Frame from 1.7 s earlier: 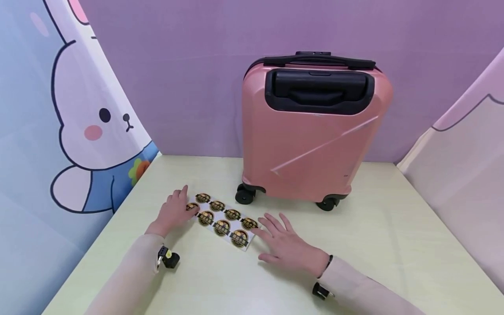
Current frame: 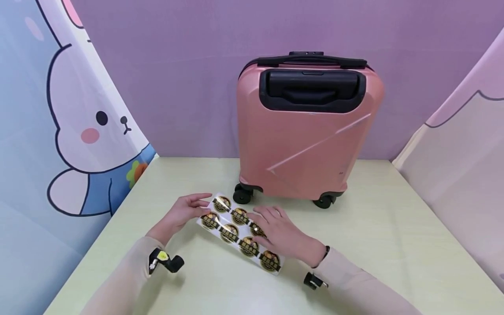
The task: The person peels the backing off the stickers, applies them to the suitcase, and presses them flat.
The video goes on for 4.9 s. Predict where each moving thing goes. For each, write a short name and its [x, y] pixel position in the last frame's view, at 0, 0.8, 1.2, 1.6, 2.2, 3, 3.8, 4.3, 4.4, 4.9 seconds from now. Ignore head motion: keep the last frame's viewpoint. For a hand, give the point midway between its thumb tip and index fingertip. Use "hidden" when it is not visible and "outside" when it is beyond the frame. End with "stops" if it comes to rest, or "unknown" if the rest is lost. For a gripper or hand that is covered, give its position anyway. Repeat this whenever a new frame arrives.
white sticker backing sheet: [243, 233] [273, 232] [279, 228] [282, 227] [285, 224] [287, 223] [289, 224] stops
round black and gold sticker: [222, 204] [250, 206] [256, 205] [258, 207] [258, 210] [261, 211] stops
round black and gold sticker: [240, 216] [267, 215] hidden hidden hidden hidden hidden hidden hidden [280, 221]
left hand: [208, 203] [237, 204] [245, 206] [249, 208] [250, 214] stops
right hand: [248, 227] [256, 207] [258, 204] [257, 205] [257, 208] [259, 209] stops

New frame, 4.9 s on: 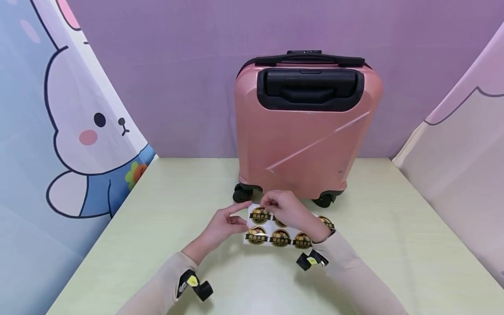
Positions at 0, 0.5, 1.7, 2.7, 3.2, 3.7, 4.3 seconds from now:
round black and gold sticker: [260, 215] [260, 216] [264, 207] [266, 198] [269, 196] [269, 192] [268, 192]
round black and gold sticker: [280, 220] [279, 221] [275, 219] [269, 221] stops
left hand: [249, 216] [248, 218] [245, 220] [238, 226] [232, 224] [241, 216] [254, 198]
right hand: [262, 209] [261, 210] [270, 203] [272, 193] [274, 190] [275, 187] [274, 185]

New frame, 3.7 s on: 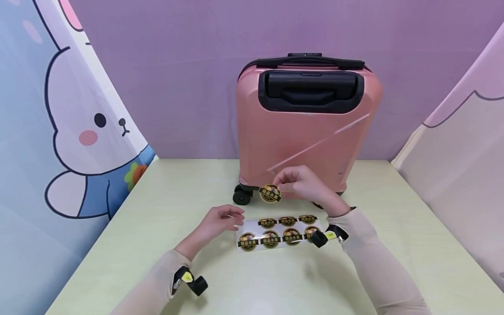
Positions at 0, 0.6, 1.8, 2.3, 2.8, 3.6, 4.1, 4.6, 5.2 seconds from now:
round black and gold sticker: [269, 193] [269, 193] [270, 189] [271, 178] [271, 166] [272, 153] [272, 143] [270, 133] [265, 125]
left hand: [241, 217] [254, 199] [261, 196] [264, 185] [263, 177] [264, 169] [264, 161] [264, 153] [259, 144]
right hand: [275, 188] [274, 186] [275, 181] [278, 170] [279, 155] [285, 141] [285, 132] [282, 123] [273, 118]

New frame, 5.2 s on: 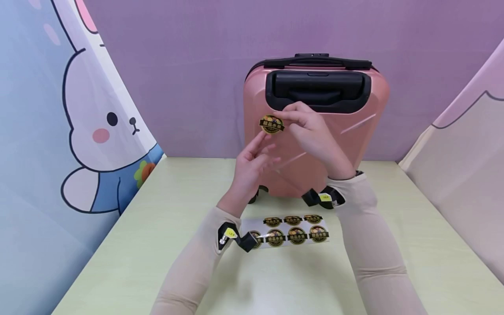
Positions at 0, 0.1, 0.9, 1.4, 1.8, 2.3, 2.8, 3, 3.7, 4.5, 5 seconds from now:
left hand: [266, 142] [267, 141] [266, 139] [264, 140] [262, 140] [257, 143] [254, 146] [253, 146] [255, 146] [252, 148] [252, 151]
right hand: [280, 117] [279, 117] [273, 123] [275, 122] [279, 123] [282, 120] [274, 127] [268, 130] [270, 116] [283, 123] [284, 133]

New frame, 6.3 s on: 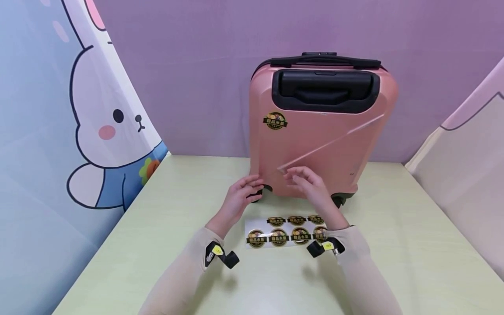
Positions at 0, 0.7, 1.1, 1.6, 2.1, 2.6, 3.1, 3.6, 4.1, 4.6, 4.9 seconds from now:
left hand: [256, 182] [261, 209] [264, 214] [263, 220] [261, 220] [262, 217] [263, 215] stops
right hand: [289, 174] [288, 200] [290, 207] [290, 213] [286, 218] [281, 220] [277, 219] stops

